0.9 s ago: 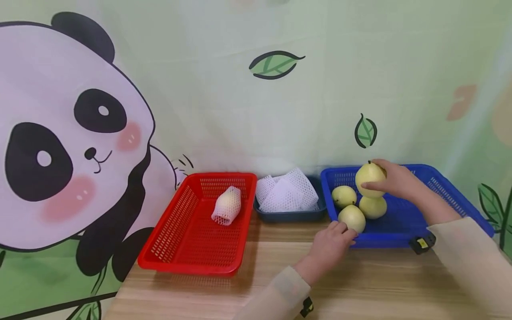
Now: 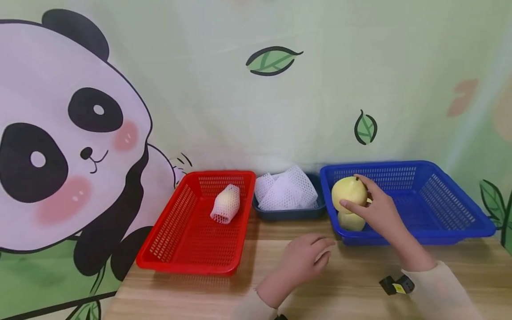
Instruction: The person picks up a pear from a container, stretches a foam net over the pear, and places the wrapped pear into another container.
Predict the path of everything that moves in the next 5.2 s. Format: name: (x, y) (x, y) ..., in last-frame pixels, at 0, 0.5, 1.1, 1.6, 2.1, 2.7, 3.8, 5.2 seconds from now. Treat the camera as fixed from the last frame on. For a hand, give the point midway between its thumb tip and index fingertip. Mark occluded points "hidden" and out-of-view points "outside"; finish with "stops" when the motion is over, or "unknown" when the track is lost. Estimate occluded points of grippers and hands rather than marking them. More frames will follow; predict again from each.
yellow pear: (349, 194) (312, 213) (292, 227) (288, 230) stops
white foam net: (282, 193) (282, 193) (282, 193) (282, 193) (282, 193) (282, 193) (285, 193) (288, 178)
left hand: (323, 240) (289, 252) (279, 268) (276, 270) (265, 254) (269, 183) (272, 193) (271, 175)
right hand: (338, 185) (305, 205) (285, 220) (282, 225) (282, 223) (303, 232) (313, 257) (300, 213)

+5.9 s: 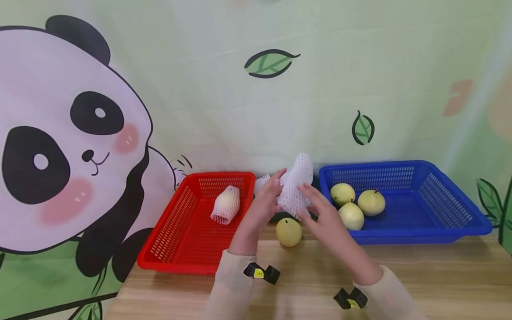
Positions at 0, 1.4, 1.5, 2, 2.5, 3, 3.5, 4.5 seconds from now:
white foam net: (295, 185) (298, 197) (294, 202) (295, 214) (293, 247) (286, 225) (288, 228) (288, 234)
left hand: (282, 174) (281, 194) (273, 194) (269, 211) (274, 251) (277, 236) (279, 239) (275, 227)
right hand: (292, 196) (300, 196) (304, 195) (308, 201) (304, 256) (295, 227) (294, 230) (293, 226)

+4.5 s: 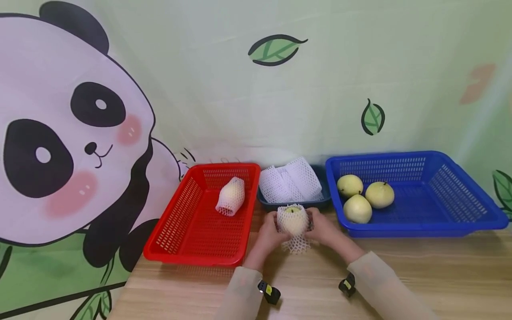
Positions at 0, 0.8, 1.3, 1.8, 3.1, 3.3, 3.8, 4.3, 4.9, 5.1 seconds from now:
yellow pear: (294, 220) (298, 220) (296, 220) (296, 222) (256, 188) (236, 178) (205, 169) (204, 173) (209, 187) (209, 188)
white foam net: (294, 227) (297, 226) (296, 228) (295, 229) (256, 196) (236, 185) (206, 175) (204, 177) (209, 191) (209, 192)
left hand: (280, 219) (286, 218) (286, 215) (287, 212) (251, 183) (232, 173) (206, 163) (205, 168) (211, 181) (212, 183)
right hand: (299, 218) (298, 219) (298, 217) (299, 219) (299, 246) (281, 247) (240, 255) (233, 255) stops

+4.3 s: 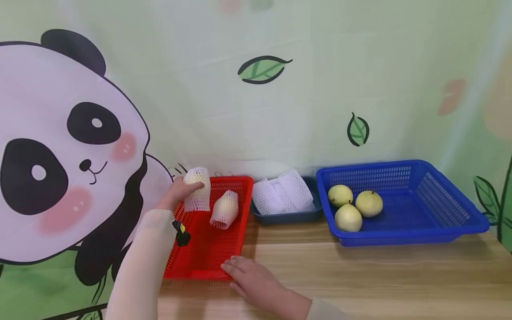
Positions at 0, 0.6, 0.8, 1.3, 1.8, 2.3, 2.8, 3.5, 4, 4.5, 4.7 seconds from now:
yellow pear: (197, 185) (203, 199) (203, 200) (201, 204) stops
white foam net: (197, 189) (202, 203) (203, 204) (201, 208) (202, 207) (197, 208) stops
left hand: (199, 181) (206, 194) (206, 196) (207, 202) (207, 202) (207, 182) (228, 207) (274, 217) (313, 221) (329, 224) (332, 225)
right hand: (226, 267) (228, 265) (228, 265) (228, 266) (229, 267) (228, 266) (230, 267) (289, 241) (327, 184) (345, 159) (347, 159)

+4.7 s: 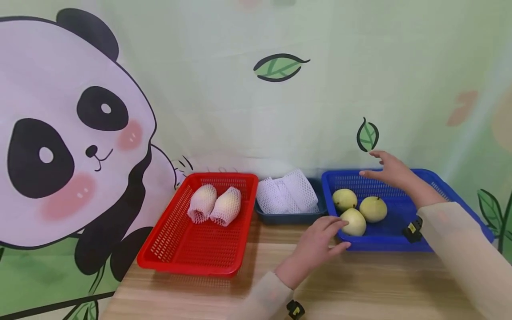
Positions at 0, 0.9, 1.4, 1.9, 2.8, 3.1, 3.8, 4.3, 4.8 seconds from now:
yellow pear: (373, 209) (373, 209) (373, 209) (372, 209) (378, 184) (373, 176) (363, 174) (345, 189) (314, 207)
left hand: (338, 228) (339, 232) (338, 232) (338, 233) (338, 232) (338, 233) (338, 233) (316, 232) (280, 238)
right hand: (355, 163) (363, 182) (364, 195) (358, 200) (363, 178) (363, 169) (353, 166) (334, 181) (304, 198)

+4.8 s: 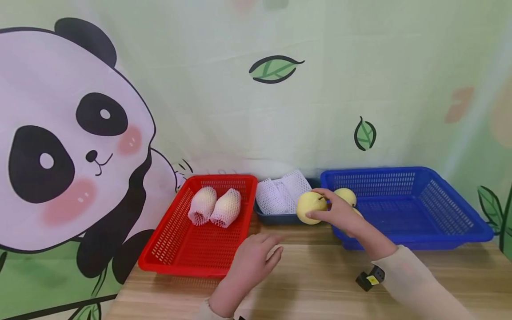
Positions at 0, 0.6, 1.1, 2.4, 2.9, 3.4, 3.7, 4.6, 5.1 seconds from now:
yellow pear: (312, 207) (296, 228) (295, 239) stops
left hand: (278, 239) (264, 250) (260, 251) (256, 239) (265, 212) (281, 180) (285, 180) (288, 191) (287, 186)
right hand: (302, 198) (288, 218) (286, 229) (293, 231) (301, 253) (311, 265) (308, 263) stops

